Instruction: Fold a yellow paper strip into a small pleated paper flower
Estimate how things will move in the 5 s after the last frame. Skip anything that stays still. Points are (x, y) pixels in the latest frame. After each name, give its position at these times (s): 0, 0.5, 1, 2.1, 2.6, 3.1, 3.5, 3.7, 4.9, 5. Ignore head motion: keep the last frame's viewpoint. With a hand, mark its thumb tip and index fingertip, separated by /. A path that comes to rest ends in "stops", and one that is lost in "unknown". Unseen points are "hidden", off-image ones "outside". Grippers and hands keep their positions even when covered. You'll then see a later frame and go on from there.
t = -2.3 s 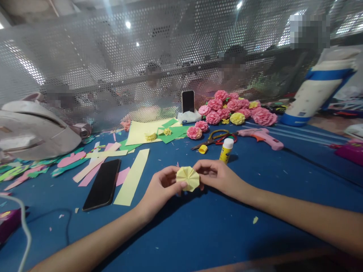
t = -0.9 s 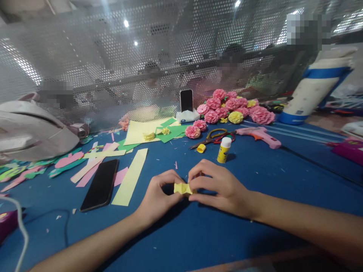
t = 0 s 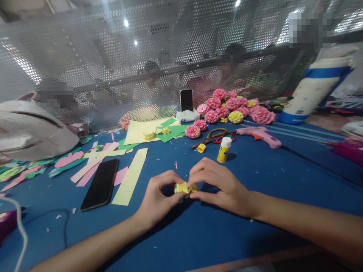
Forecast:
left hand: (188, 190)/(188, 191) (190, 190)/(188, 194) (185, 183)/(184, 183) (188, 191)/(188, 193) (194, 195)/(191, 195) (194, 197)/(190, 196) (195, 197)/(190, 195) (193, 193)/(188, 193) (188, 186)/(184, 184) (188, 187)/(183, 183)
right hand: (192, 196)/(189, 189) (190, 195)/(187, 188) (191, 193)/(192, 178) (193, 193)/(194, 192) (195, 190)/(194, 189) (196, 192)/(195, 191) (198, 193)/(194, 195) (194, 195)/(193, 192) (199, 178)/(197, 177) (198, 183)/(196, 181)

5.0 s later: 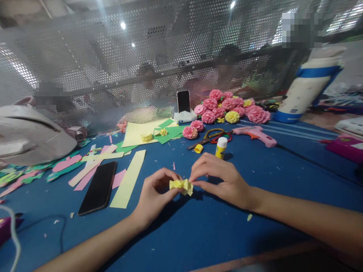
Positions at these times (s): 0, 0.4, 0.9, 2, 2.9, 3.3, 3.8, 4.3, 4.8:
right hand: (193, 183)/(191, 182) (193, 187)/(189, 187) (189, 189)/(194, 192) (192, 186)/(188, 186) (188, 188)/(191, 191) (194, 182)/(189, 182) (193, 184)/(187, 184) (188, 187)/(188, 187) (188, 188)/(185, 186)

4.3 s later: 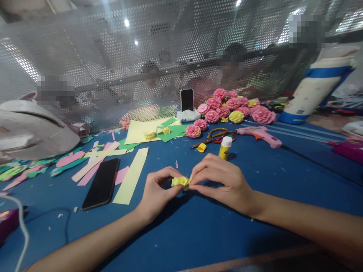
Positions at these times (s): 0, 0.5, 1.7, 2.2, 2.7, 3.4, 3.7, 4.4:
yellow pleated paper flower: (181, 182) (183, 184) (181, 183) (187, 185) (185, 183) (186, 184) (186, 183) (187, 189)
left hand: (187, 182)/(186, 184) (188, 185)/(189, 183) (184, 184)/(186, 184) (187, 185)/(188, 183) (188, 184)/(184, 181) (187, 184)/(185, 186) (190, 184)/(185, 182) (191, 191)/(189, 192)
right hand: (193, 185)/(192, 185) (193, 186)/(190, 184) (192, 185)/(200, 189) (199, 177)/(197, 177) (197, 185)/(191, 183) (189, 196)/(192, 181) (188, 184)/(193, 182) (195, 166)/(190, 166)

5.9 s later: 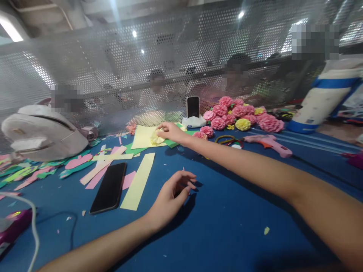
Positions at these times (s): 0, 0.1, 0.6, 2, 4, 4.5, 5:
yellow paper strip: (139, 181) (139, 181) (139, 181) (192, 187) (172, 162) stops
left hand: (192, 185)/(197, 179) (192, 186)/(197, 180) (192, 185)/(198, 180) (187, 166)/(194, 164) unknown
right hand: (156, 131)/(156, 130) (149, 129)/(150, 125) (152, 131)/(153, 128) (187, 156)/(184, 162) (172, 210)/(156, 183) (161, 212)/(148, 184) (161, 213)/(147, 186)

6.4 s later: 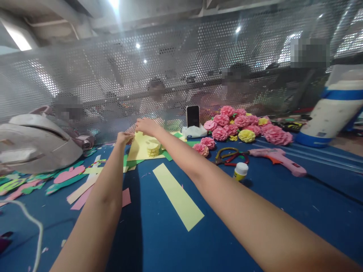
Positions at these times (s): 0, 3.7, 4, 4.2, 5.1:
large yellow paper sheet: (143, 147) hidden (172, 227) (186, 231) (192, 226)
yellow glue stick cap: (211, 171) (211, 171) (211, 171) (211, 171) (212, 158)

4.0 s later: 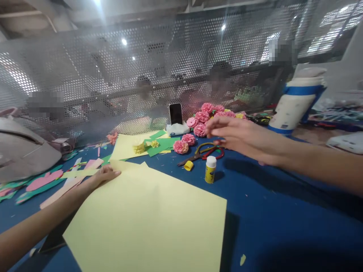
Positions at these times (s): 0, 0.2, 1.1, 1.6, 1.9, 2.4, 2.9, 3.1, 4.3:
large yellow paper sheet: (149, 221) (159, 223) (164, 217) (174, 206) (174, 208) (174, 211) (174, 210) (174, 211) (173, 204)
yellow glue stick cap: (188, 165) (188, 165) (187, 151) (216, 145) (212, 151) (209, 156) (209, 157) (208, 157) (193, 131)
yellow glue stick: (210, 170) (210, 170) (210, 170) (210, 170) (210, 170) (209, 170) (209, 170) (209, 169) (194, 143)
left hand: (122, 172)/(109, 179) (129, 179)/(120, 183) (137, 182)/(142, 178) (145, 182)/(147, 175) (143, 185)/(146, 175) (142, 186)/(146, 179) (142, 187)/(145, 182) (141, 188)/(144, 183) (140, 186)/(146, 177)
right hand: (212, 132)/(202, 132) (195, 150)/(187, 151) (192, 154)/(180, 152) (220, 147)/(214, 146) (214, 153)/(207, 153) (214, 155)/(202, 156) (212, 158)/(205, 162) (210, 158)/(203, 161) (192, 146)/(191, 140)

